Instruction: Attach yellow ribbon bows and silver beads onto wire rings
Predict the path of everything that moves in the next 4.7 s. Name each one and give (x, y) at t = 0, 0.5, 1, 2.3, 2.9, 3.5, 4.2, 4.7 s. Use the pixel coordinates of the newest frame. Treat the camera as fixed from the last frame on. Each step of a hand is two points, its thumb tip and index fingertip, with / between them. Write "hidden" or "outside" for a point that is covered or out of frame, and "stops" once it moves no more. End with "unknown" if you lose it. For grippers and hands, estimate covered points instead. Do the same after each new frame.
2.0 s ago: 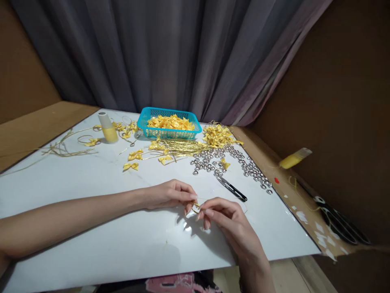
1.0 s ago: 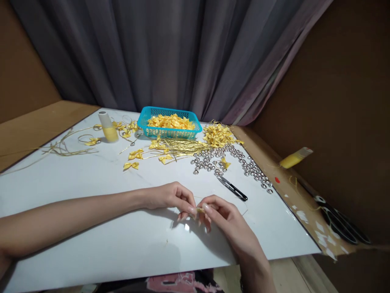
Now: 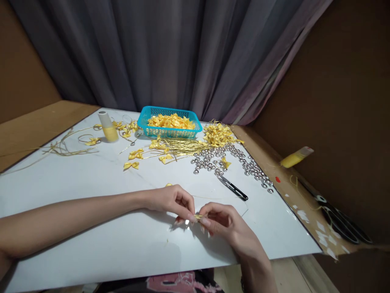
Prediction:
gold wire ring: (198, 216) (198, 217) (198, 211) (199, 206) stops
left hand: (195, 222)/(191, 222) (194, 227)/(189, 224) (195, 217)/(191, 217) (199, 207)/(196, 212) (200, 200)/(194, 215) (200, 202)/(196, 212) stops
right hand: (198, 222)/(199, 223) (195, 224)/(197, 220) (201, 212)/(196, 211) (209, 207)/(197, 203) (211, 207)/(200, 199) stops

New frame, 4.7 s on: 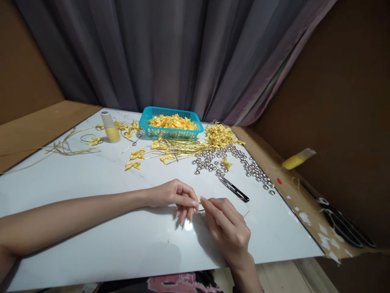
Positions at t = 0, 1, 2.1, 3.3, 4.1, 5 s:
gold wire ring: (199, 208) (199, 206) (198, 212) (193, 215) stops
left hand: (200, 203)/(197, 211) (199, 202)/(195, 209) (192, 214)/(192, 221) (186, 216)/(181, 224) (186, 217)/(182, 224) (184, 216)/(180, 221)
right hand: (210, 208)/(199, 199) (211, 208)/(199, 200) (198, 214)/(195, 213) (198, 214)/(192, 221) stops

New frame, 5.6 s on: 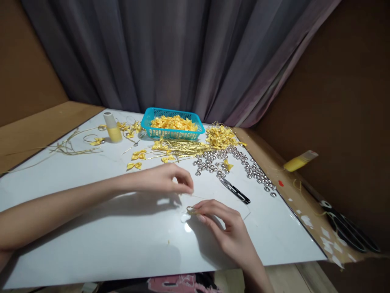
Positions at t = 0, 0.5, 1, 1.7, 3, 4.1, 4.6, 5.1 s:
gold wire ring: (191, 210) (197, 189) (179, 201) (182, 199) (185, 190) stops
yellow ribbon bow: (175, 184) (174, 183) (176, 187) (177, 190) (184, 186) stops
left hand: (190, 192)/(190, 195) (173, 186)/(173, 184) (178, 188)/(176, 189) (174, 191)/(174, 191) (183, 186)/(184, 192) (181, 186)/(178, 193) (181, 188)/(179, 195) (187, 180)/(177, 191)
right hand: (202, 214)/(194, 217) (201, 189)/(201, 194) (180, 201)/(181, 204) (184, 198)/(185, 200) (192, 188)/(185, 191) (192, 184)/(188, 192) (193, 187)/(186, 192) (192, 185)/(190, 190)

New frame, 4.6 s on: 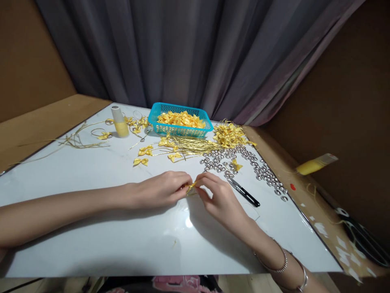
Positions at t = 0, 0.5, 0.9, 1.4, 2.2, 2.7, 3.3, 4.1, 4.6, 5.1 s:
gold wire ring: (192, 191) (192, 191) (192, 193) (193, 194) (193, 196) (192, 197) (191, 198) (193, 199) (191, 201) (192, 198)
yellow ribbon bow: (191, 186) (191, 187) (193, 186) (195, 187) (196, 189) (194, 190) (190, 194) (191, 194) (192, 195) (192, 190)
left hand: (189, 188)/(187, 195) (196, 180)/(185, 191) (195, 184)/(189, 193) (193, 188)/(188, 195) (193, 190)/(186, 196) (193, 191)/(185, 198) (192, 188)/(183, 197) (193, 193)/(186, 200) (192, 195)/(189, 201) (192, 190)/(187, 197)
right hand: (201, 188)/(194, 192) (200, 186)/(199, 190) (200, 186)/(198, 192) (200, 186)/(200, 192) (202, 189)/(200, 194) (200, 191)/(199, 198) (201, 192)/(199, 197) (201, 194)/(198, 198) (204, 193)/(198, 196) (194, 194)/(197, 195)

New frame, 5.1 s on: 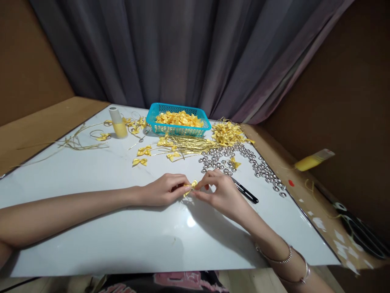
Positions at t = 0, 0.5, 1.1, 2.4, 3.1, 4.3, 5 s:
thin gold thread: hidden hidden (208, 178) hidden hidden hidden (191, 195)
left hand: (190, 188)/(185, 195) (189, 189)/(183, 198) (189, 192)/(185, 200) (189, 189)/(187, 198) (185, 195)/(184, 204) (185, 185)/(181, 194) (185, 186)/(180, 196)
right hand: (193, 192)/(195, 193) (205, 187)/(207, 187) (223, 162)/(222, 158) (198, 196)/(196, 200) (190, 199)/(197, 207) (188, 193)/(187, 190) (190, 193)/(192, 198)

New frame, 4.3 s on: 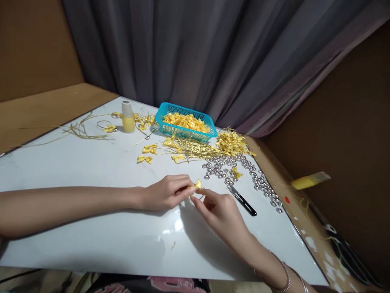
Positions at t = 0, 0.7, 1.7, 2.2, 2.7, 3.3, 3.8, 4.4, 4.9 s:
gold wire ring: (194, 196) (193, 195) (194, 187) (195, 189) (196, 190) (201, 211) (200, 215) (200, 218) (197, 220)
yellow ribbon bow: (196, 186) (195, 186) (191, 179) (192, 180) (193, 183) (199, 200) (200, 205) stops
thin gold thread: hidden (199, 200) (232, 233) (240, 232) (208, 222) (206, 226) (207, 232) stops
left hand: (193, 190)/(188, 198) (193, 190)/(186, 199) (191, 181)/(187, 189) (191, 181)/(187, 189) (193, 184)/(188, 192) (196, 198)/(194, 207) (196, 206)/(193, 214) stops
right hand: (194, 198)/(191, 194) (200, 199)/(201, 203) unknown

